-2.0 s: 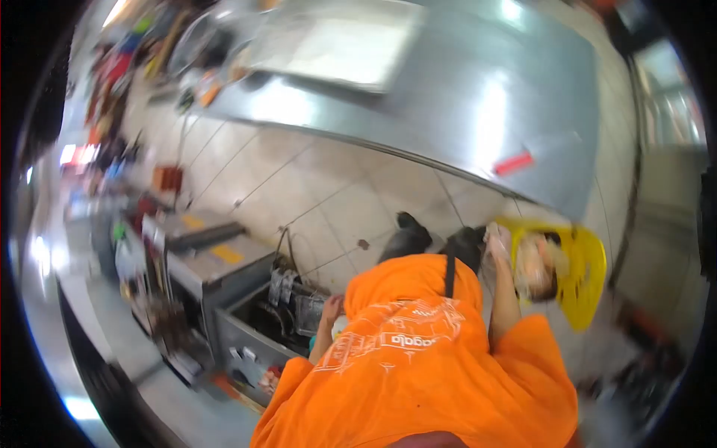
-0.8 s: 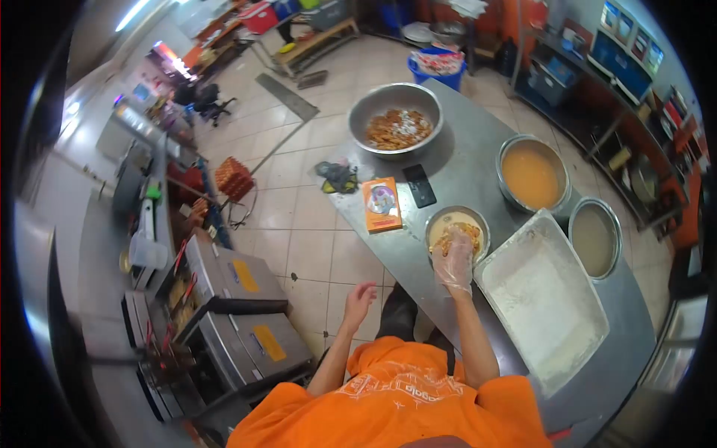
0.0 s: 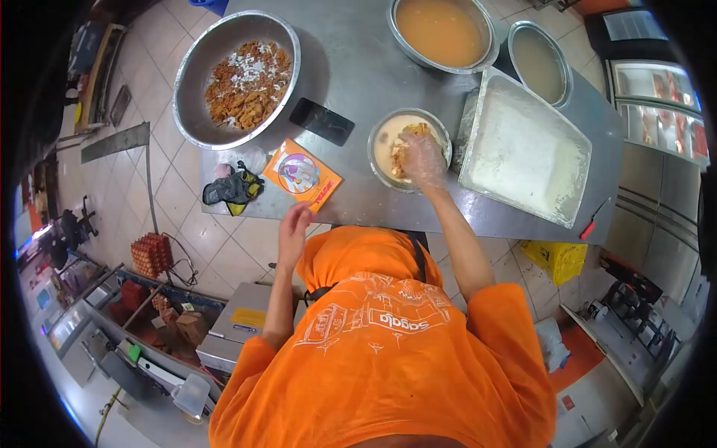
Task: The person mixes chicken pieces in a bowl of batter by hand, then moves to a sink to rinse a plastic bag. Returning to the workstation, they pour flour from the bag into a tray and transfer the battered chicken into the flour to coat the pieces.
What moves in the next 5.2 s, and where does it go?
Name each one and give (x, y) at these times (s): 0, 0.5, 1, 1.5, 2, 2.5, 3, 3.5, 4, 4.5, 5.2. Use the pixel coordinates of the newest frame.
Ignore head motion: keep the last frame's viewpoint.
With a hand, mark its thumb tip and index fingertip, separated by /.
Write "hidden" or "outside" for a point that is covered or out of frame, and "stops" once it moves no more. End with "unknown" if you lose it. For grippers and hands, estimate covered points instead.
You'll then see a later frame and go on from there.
left hand: (306, 210)/(311, 204) (285, 273)/(288, 270) (286, 256)/(290, 253) stops
right hand: (411, 151)/(406, 134) (420, 152)/(415, 135) (416, 146)/(414, 130) (407, 146)/(412, 126) (402, 151)/(413, 123) (423, 145)/(419, 131) (417, 151)/(413, 137) (391, 146)/(397, 135) (408, 136)/(408, 126) (420, 149)/(425, 127) (420, 152)/(416, 136)

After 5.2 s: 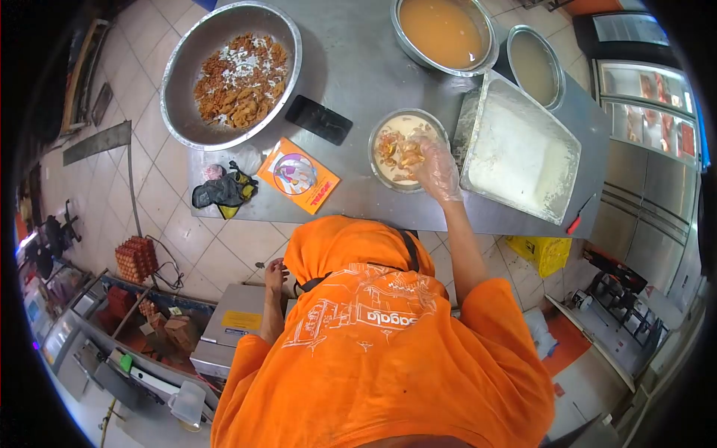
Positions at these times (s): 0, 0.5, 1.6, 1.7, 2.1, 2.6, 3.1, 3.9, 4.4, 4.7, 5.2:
right hand: (424, 155)/(421, 138) (423, 149)/(434, 141) (418, 158)/(423, 147) (417, 160)/(426, 146) (406, 153)/(411, 135) (425, 149)/(421, 143) (417, 155)/(415, 139) (392, 145)/(395, 125) (409, 149)/(404, 141) (405, 173)/(407, 166) (402, 156)/(401, 148)

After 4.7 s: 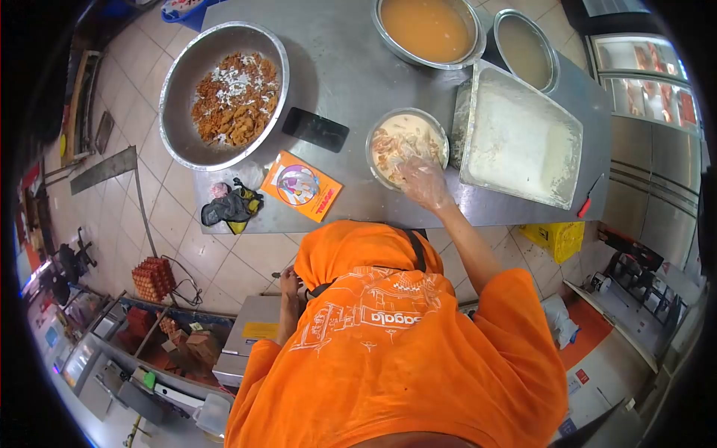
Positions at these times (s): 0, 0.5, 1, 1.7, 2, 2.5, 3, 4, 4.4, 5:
right hand: (404, 174)/(405, 166) (400, 157)/(398, 148) (417, 147)/(417, 137) (405, 156)/(412, 148) (406, 141)/(425, 129) (405, 150)/(413, 139) (398, 164)/(400, 161) (414, 149)/(410, 136) (409, 158)/(401, 147) (423, 148)/(419, 139)

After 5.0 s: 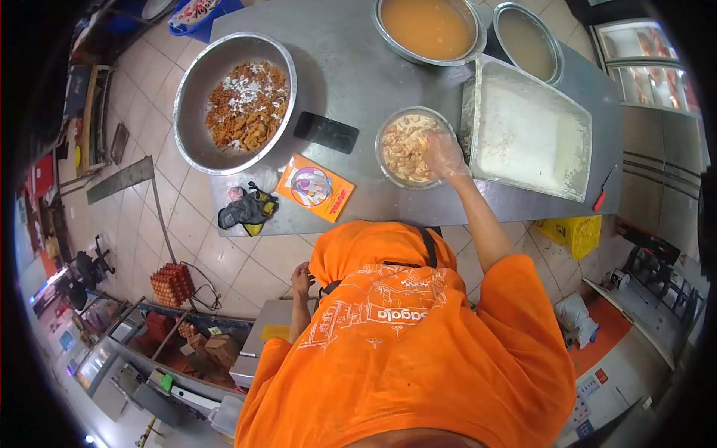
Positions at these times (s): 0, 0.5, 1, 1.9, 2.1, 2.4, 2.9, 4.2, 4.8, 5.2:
right hand: (431, 145)/(427, 137) (419, 166)/(423, 153) (424, 149)/(417, 141) (427, 158)/(426, 151) (422, 157)/(421, 152) (424, 158)/(427, 152) (434, 143)/(433, 137) (423, 139)/(421, 128) (406, 147)/(404, 129) (412, 139)/(406, 126)

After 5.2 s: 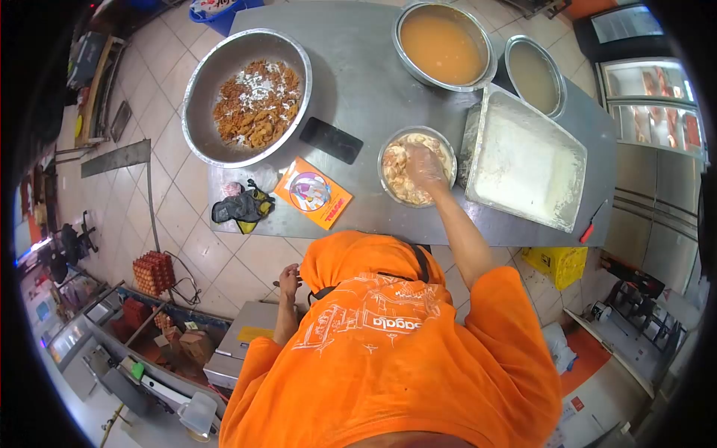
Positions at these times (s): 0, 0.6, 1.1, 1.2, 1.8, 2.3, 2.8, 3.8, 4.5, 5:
right hand: (414, 157)/(410, 144) (420, 178)/(412, 164) (422, 165)/(416, 157) (426, 164)/(421, 155) (427, 153)/(434, 144) (410, 161)/(416, 154) (406, 146)/(413, 145) (406, 172)/(416, 144) (429, 168)/(428, 154) (415, 180)/(421, 157)

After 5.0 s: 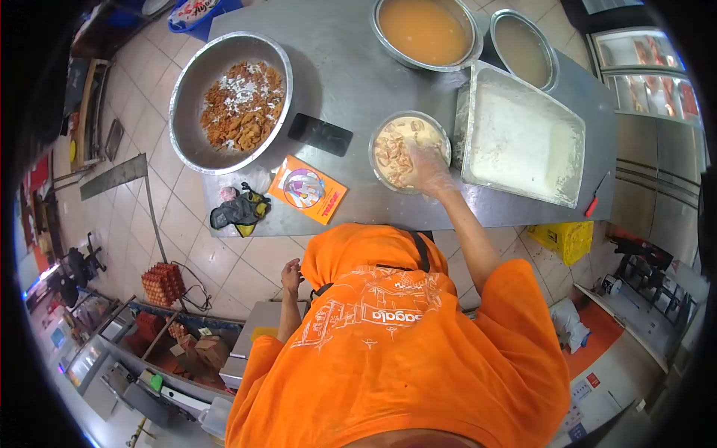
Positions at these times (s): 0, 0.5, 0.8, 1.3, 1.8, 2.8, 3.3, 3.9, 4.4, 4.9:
chicken pieces in batter: (398, 153) (400, 152) (403, 151) (401, 150) (405, 153) (400, 151) (403, 152) (404, 152) (413, 152) (413, 152)
handful of battered chicken: hidden hidden hidden hidden hidden hidden hidden (422, 148) (472, 132) (513, 143)
right hand: (408, 167)/(412, 143) (418, 152)/(412, 136) (425, 157)/(421, 139) (416, 157)/(412, 141) (428, 154)/(428, 137) (403, 155)/(397, 142) (412, 153)/(413, 134) (413, 145)/(412, 126) (471, 139)/(470, 120) (525, 124)/(530, 121)

